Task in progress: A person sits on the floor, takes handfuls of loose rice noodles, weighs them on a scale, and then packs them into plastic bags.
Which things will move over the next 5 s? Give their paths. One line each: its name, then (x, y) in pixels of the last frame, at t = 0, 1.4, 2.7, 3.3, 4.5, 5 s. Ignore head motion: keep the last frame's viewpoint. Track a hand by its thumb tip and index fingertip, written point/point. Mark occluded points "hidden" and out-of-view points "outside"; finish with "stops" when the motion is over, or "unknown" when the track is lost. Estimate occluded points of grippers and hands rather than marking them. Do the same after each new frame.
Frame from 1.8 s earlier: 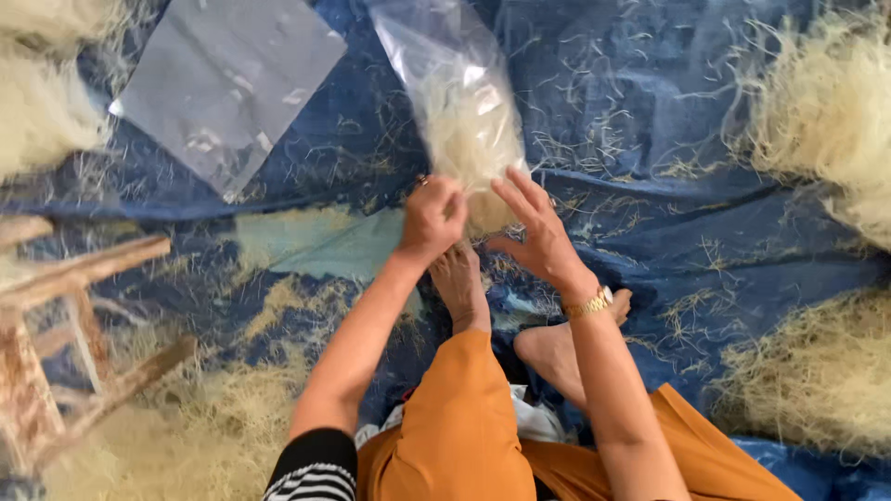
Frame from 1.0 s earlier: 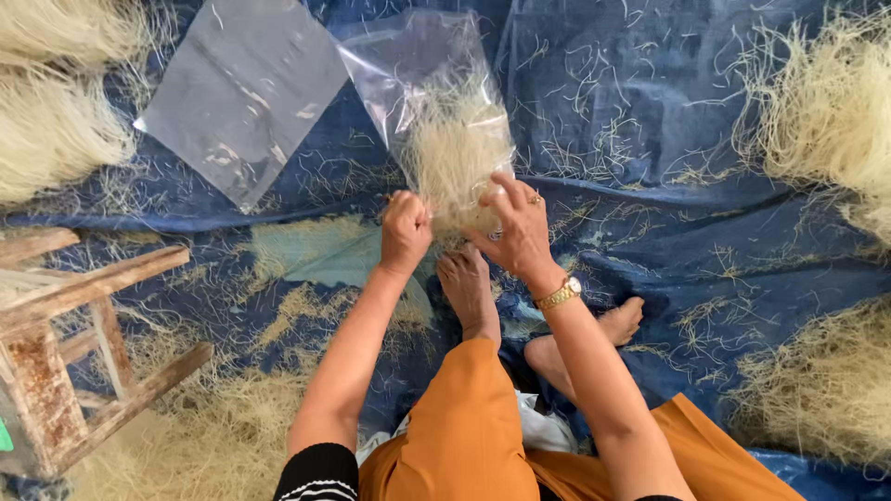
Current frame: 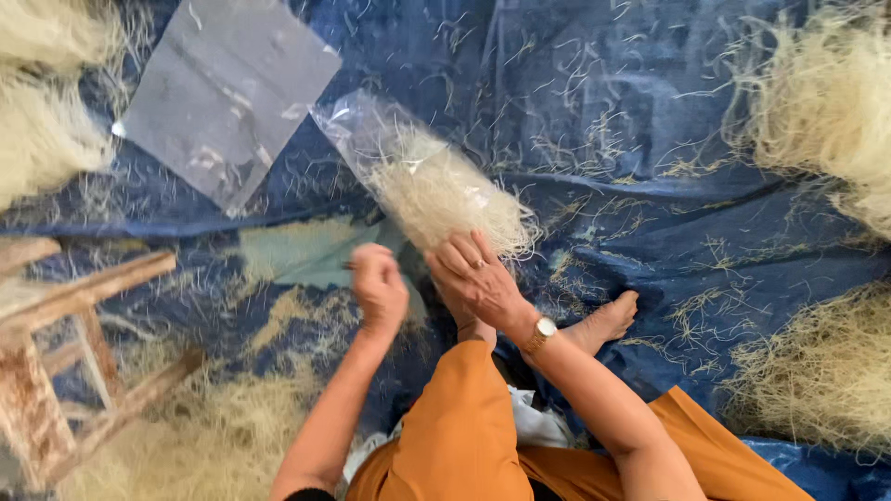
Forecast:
clear plastic bag of rice noodles: (434, 188) (412, 175) (421, 331) (381, 263) (398, 317) (396, 278)
left hand: (398, 262)/(408, 273) (415, 251)/(414, 246) (410, 399)/(363, 334) (308, 273)/(291, 255) (327, 310)/(316, 322) (324, 293)/(323, 301)
right hand: (458, 281)/(425, 263) (455, 257)/(442, 241) (502, 342)/(494, 342) (434, 270)/(452, 265) (462, 296)/(461, 286) (358, 336)/(343, 327)

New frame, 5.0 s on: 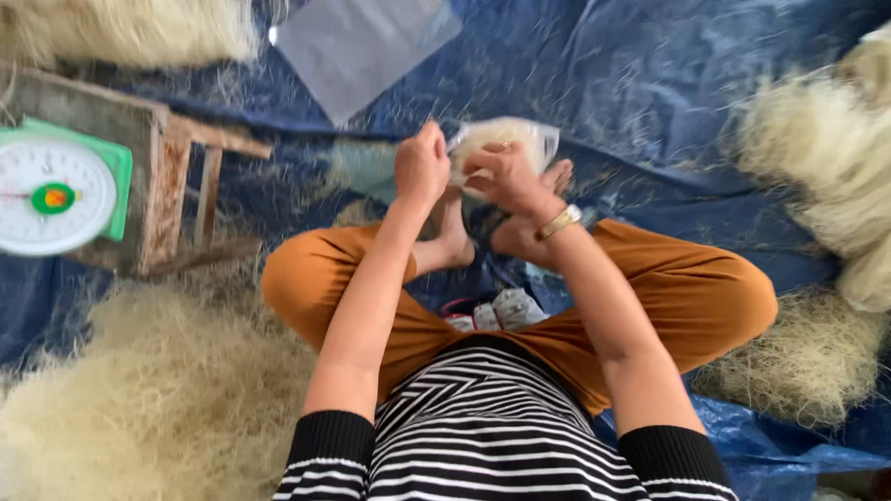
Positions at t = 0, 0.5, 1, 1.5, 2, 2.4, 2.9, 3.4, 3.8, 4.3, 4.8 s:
clear plastic bag of rice noodles: (501, 150) (495, 146) (488, 176) (489, 180) (506, 167) (494, 169) (480, 177) (504, 172) (493, 174) (509, 182) (502, 174)
left hand: (438, 160)/(438, 162) (444, 177)/(445, 174) (437, 173)/(440, 161) (437, 173)/(445, 164) (460, 171)/(466, 177) (438, 173)/(440, 174) (522, 194)/(529, 175) (522, 185)/(531, 156) (520, 197)/(527, 167) (512, 199)/(531, 171) (513, 213)/(512, 213)
right hand: (460, 190)/(456, 176) (472, 183)/(466, 177) (467, 207)/(461, 197) (463, 196)/(464, 195) (477, 186)/(462, 172) (469, 201)/(460, 176) (533, 167)/(540, 188) (552, 168)/(566, 164) (541, 164)/(538, 170) (541, 221)/(544, 224) (544, 225)/(540, 224)

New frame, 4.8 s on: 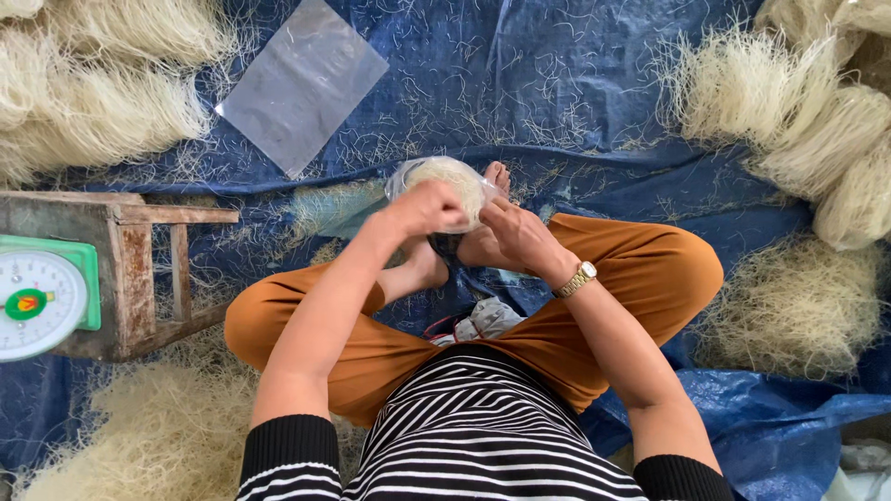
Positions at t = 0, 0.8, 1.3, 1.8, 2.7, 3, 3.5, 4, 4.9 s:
clear plastic bag of rice noodles: (441, 191) (453, 201) (422, 168) (400, 166) (408, 204) (406, 209) (476, 183) (464, 174) (460, 217)
left hand: (462, 225)/(462, 225) (437, 188)/(439, 195) (332, 167)/(362, 160) (332, 154)/(361, 150) (364, 171)/(381, 176) (369, 172)/(387, 171) (484, 136)/(486, 102) (437, 176)/(406, 167) (447, 217)/(390, 180)
right hand: (489, 232)/(486, 232) (480, 249)/(489, 251) (498, 201)/(488, 211) (491, 175)/(472, 176) (462, 243)/(454, 246) (481, 232)/(474, 232) (524, 222)/(525, 222) (520, 178)/(510, 171) (513, 220)/(510, 221)

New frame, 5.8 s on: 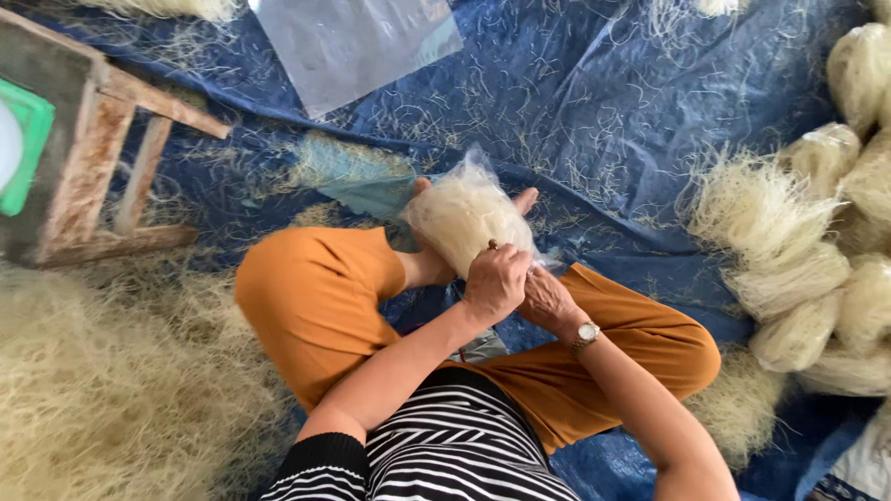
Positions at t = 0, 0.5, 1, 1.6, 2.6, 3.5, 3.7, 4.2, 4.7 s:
clear plastic bag of rice noodles: (469, 220) (473, 210) (491, 220) (494, 229) (480, 226) (502, 210) (507, 205) (505, 199) (505, 191)
left hand: (525, 269)/(522, 277) (543, 282)/(535, 278) (475, 222)/(457, 178) (480, 216)/(463, 187) (549, 297)/(545, 277) (465, 179)/(466, 191) (462, 195)/(477, 174) (470, 208)/(495, 181) (474, 213)/(502, 160)
right hand: (516, 281)/(514, 269) (495, 255)/(500, 245) (477, 247)/(488, 203) (503, 260)/(510, 223) (564, 269)/(600, 238) (563, 237)/(574, 254) (561, 238)/(571, 250) (531, 184)/(519, 162) (496, 185)/(501, 184)

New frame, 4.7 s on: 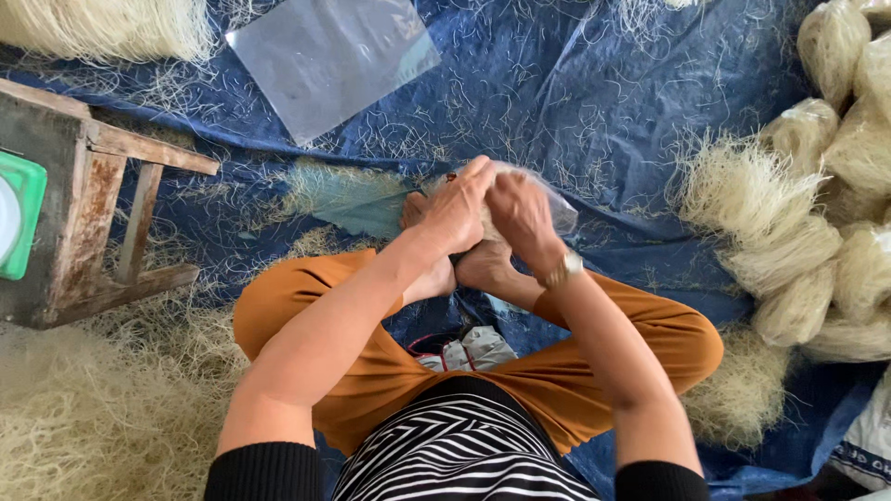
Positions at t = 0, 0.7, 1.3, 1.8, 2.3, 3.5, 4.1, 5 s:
clear plastic bag of rice noodles: (498, 203) (498, 186) (491, 210) (487, 203) (480, 202) (485, 241) (480, 240) (493, 205)
left hand: (471, 229)/(493, 175) (475, 168)/(473, 149) (580, 255)/(583, 224) (528, 256)/(533, 248) (536, 257)/(533, 255) (427, 192)/(430, 205) (437, 221)/(437, 216) (480, 180)/(488, 194)
right hand: (489, 197)/(494, 196) (535, 218)/(541, 230) (550, 301)/(552, 305) (514, 257)/(513, 246) (501, 251)/(507, 223) (559, 213)/(553, 215) (530, 260)/(568, 207) (536, 190)/(525, 196)

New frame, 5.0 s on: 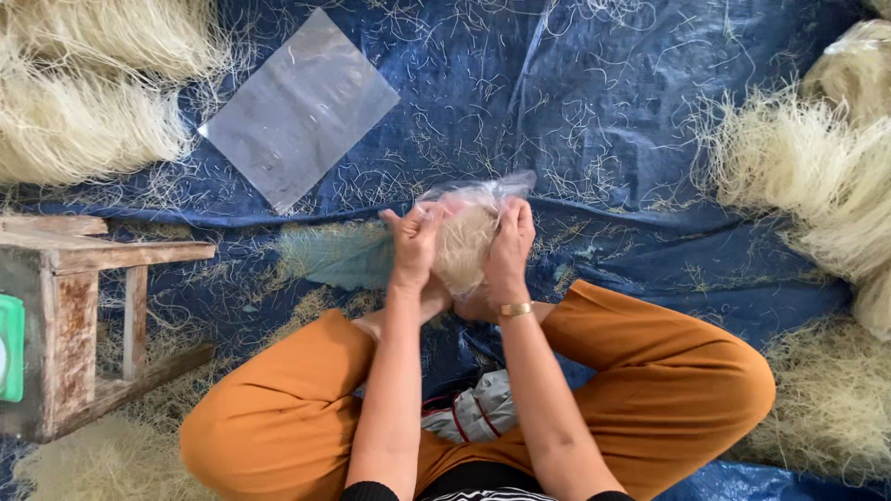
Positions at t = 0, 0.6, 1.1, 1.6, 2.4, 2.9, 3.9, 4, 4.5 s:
left hand: (442, 214)/(455, 226) (432, 215)/(447, 228) (431, 214)/(440, 220) (401, 222)/(420, 227) (443, 267)/(411, 204) (420, 205)/(441, 213) (426, 197)/(445, 197) (428, 200)/(447, 188) (462, 189)/(473, 222)
right hand: (508, 211)/(497, 221) (509, 197)/(495, 207) (501, 202)/(491, 213) (513, 209)/(506, 216) (464, 266)/(487, 194) (514, 195)/(503, 205) (494, 189)/(478, 194) (507, 179)/(489, 195) (503, 172)/(486, 197)

